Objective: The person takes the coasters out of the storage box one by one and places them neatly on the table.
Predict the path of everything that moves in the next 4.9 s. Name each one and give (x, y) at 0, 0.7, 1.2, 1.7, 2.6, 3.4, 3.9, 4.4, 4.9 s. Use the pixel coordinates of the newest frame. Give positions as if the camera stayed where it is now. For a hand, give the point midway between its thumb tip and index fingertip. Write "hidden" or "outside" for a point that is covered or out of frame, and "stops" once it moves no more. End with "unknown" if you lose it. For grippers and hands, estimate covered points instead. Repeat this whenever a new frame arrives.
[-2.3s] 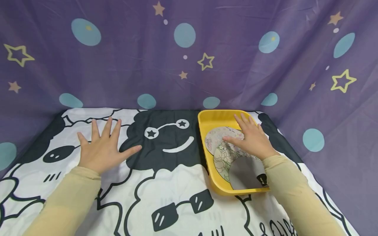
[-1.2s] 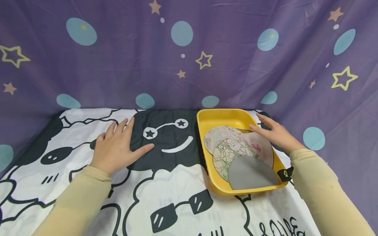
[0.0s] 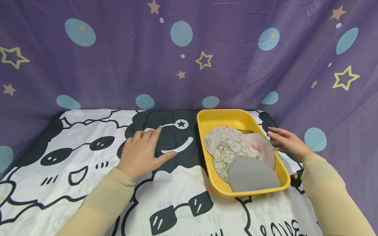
left hand: (163, 139) (188, 144) (200, 148) (214, 156) (231, 165) (255, 147) (248, 154) (238, 164) (236, 161)
right hand: (264, 131) (260, 135) (260, 133) (260, 134) (259, 137) stops

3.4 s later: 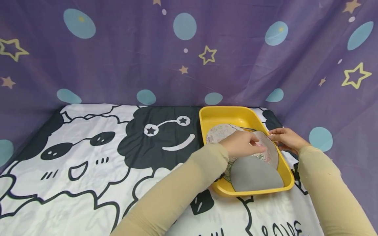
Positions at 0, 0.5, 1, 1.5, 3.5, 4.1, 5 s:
plain gray round coaster: (256, 176) (256, 176) (256, 176) (254, 174) (254, 145) (228, 127) (191, 117)
left hand: (258, 146) (251, 153) (240, 163) (238, 160) (238, 130) (208, 117) (172, 114)

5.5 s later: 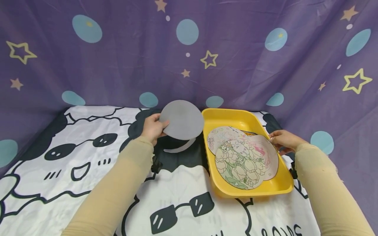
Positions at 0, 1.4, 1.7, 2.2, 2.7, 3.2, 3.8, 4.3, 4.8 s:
plain gray round coaster: (182, 120) (176, 128) (177, 130) (177, 133) stops
left hand: (164, 118) (160, 126) (160, 128) (159, 131) (156, 134) (165, 127) (226, 142) (227, 156) (226, 157)

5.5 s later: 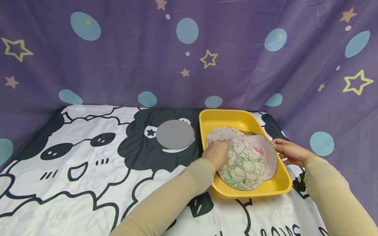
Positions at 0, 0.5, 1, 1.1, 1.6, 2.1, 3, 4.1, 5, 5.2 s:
green tulip-patterned round coaster: (239, 164) (241, 164) (246, 157) (246, 157) (243, 147) (237, 140) (219, 130) (192, 117) (159, 109) (155, 109)
left hand: (224, 152) (227, 148) (229, 144) (229, 143) (222, 136) (215, 130) (195, 122) (167, 113) (138, 110) (133, 111)

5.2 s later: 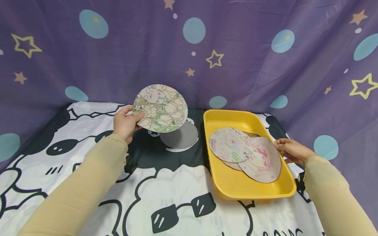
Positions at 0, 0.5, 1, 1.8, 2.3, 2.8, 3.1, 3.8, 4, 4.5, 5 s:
green tulip-patterned round coaster: (160, 108) (156, 112) (152, 114) (146, 117) (142, 119) (138, 119) (136, 119) (134, 122) (134, 123) (134, 125) (134, 127)
left hand: (138, 110) (135, 114) (130, 117) (124, 121) (120, 123) (117, 123) (115, 123) (113, 125) (114, 126) (113, 128) (113, 129)

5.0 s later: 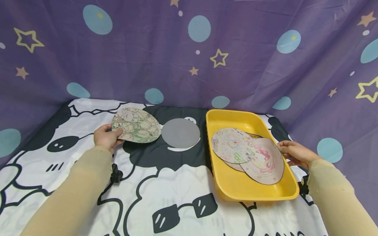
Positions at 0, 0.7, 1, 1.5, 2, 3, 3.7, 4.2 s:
left hand: (115, 127) (115, 129) (117, 132) (116, 134) (115, 139) (140, 130) (157, 128) (162, 126)

